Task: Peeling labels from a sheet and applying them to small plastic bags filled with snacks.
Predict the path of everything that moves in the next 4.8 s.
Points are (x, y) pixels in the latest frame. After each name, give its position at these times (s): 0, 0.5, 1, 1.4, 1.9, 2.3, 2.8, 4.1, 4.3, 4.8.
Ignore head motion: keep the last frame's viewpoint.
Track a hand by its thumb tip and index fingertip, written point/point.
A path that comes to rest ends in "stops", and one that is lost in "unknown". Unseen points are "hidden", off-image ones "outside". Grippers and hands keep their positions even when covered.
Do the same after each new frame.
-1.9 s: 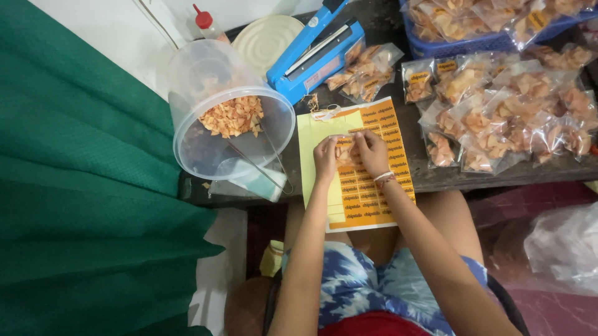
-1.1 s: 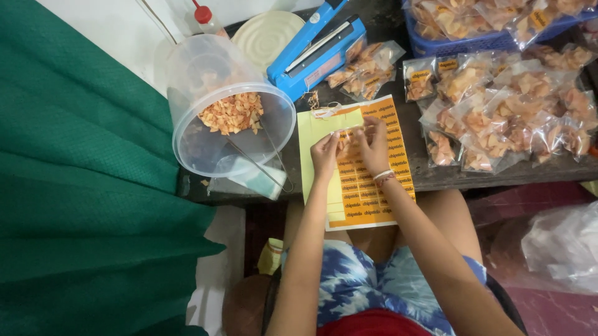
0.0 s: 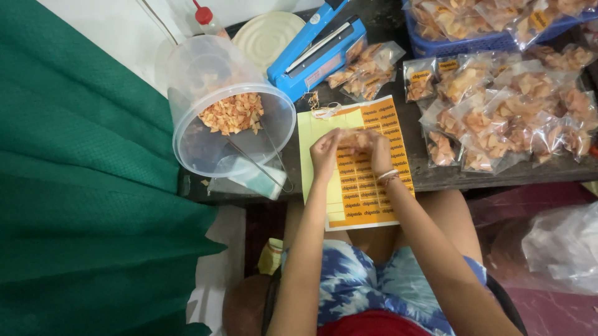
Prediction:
small clear bag of orange chips: (355, 141) (360, 142) (354, 135) (354, 132) (351, 133) stops
left hand: (341, 133)/(339, 129) (338, 135)/(340, 133) (332, 133)/(331, 128) (340, 134)/(335, 127) (327, 132)/(331, 127) (319, 131)/(330, 127) (354, 139)/(336, 127) (330, 136)/(325, 128) stops
right hand: (371, 138)/(353, 136) (388, 122)/(364, 134) (367, 130)/(364, 124) (368, 129)/(366, 125) (364, 128)/(362, 123) stops

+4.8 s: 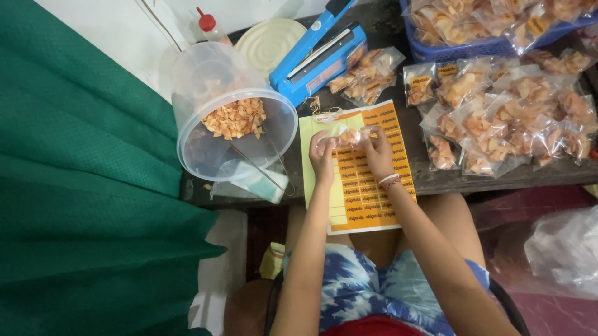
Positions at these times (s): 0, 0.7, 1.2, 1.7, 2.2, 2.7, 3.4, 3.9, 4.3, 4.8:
small clear bag of orange chips: (349, 137) (349, 136) (354, 135) (351, 136) (350, 137) (350, 137) (349, 138) (350, 137) (349, 139) (382, 121)
left hand: (332, 137)/(326, 129) (336, 136)/(329, 132) (315, 135)/(329, 130) (340, 138)/(330, 129) (341, 139)/(329, 128) (338, 139)/(330, 130) (338, 139)/(329, 131) (337, 139)/(330, 133) (336, 139)/(332, 135) (340, 141)/(340, 133)
right hand: (364, 135)/(361, 128) (365, 134)/(363, 129) (370, 133)/(367, 129) (365, 135)/(363, 129) (365, 134)/(363, 130) (364, 135)/(362, 130) (363, 136)/(361, 131) (363, 135)/(361, 130) (363, 135)/(361, 131) (387, 133)/(395, 126)

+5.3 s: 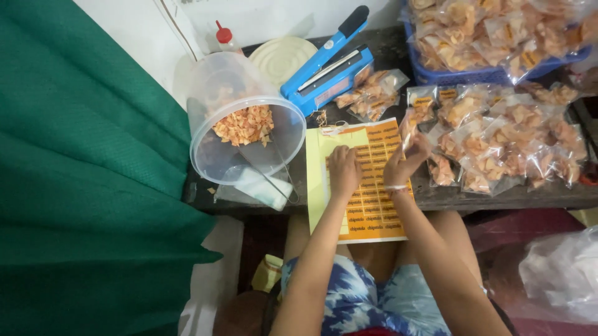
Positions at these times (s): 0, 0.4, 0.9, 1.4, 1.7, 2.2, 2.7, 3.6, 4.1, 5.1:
small clear bag of orange chips: (409, 129) (369, 111) stops
left hand: (354, 162)/(357, 154) (354, 161)/(356, 153) (345, 165)/(345, 151) (343, 164)/(345, 154) (343, 163)/(345, 153) (342, 163)/(345, 152) (343, 163)/(345, 152) (342, 163)/(345, 153) (343, 162)/(345, 152) (370, 167)/(371, 167)
right hand: (404, 139)/(414, 136) (382, 126)/(390, 110) (366, 147)/(360, 144) (359, 152)/(355, 148) (358, 152)/(355, 150) (360, 149)/(353, 148) (361, 148)/(355, 150) (360, 147)/(354, 147) (369, 143)/(363, 140) (377, 130)/(383, 124)

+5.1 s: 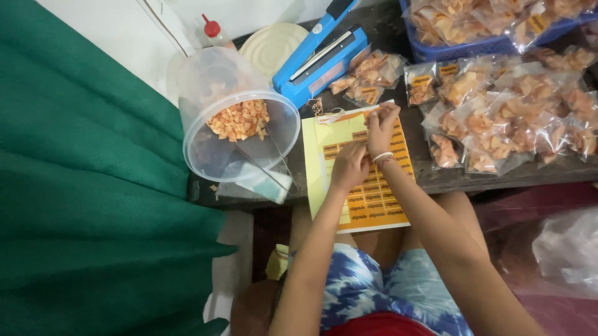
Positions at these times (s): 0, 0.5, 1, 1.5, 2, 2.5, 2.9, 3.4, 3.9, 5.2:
small clear bag of orange chips: hidden hidden hidden hidden hidden hidden (595, 104) (595, 104) (595, 103) (374, 108)
left hand: (370, 153)/(372, 153) (370, 157)/(372, 160) (371, 155)/(374, 154) (372, 151)/(376, 152) (373, 151)/(377, 154) (374, 147)/(372, 143) (368, 147)/(370, 146) (373, 154)/(366, 159) (388, 147)/(378, 153) (363, 112)/(355, 105)
right hand: (375, 113)/(382, 106) (384, 116)/(390, 108) (391, 116)/(397, 110) (392, 118)/(399, 111) (390, 123)/(396, 115) (390, 127)/(386, 121) (480, 125)/(475, 111) (583, 123)/(596, 108) (568, 118)/(594, 100) (375, 123)/(393, 105)

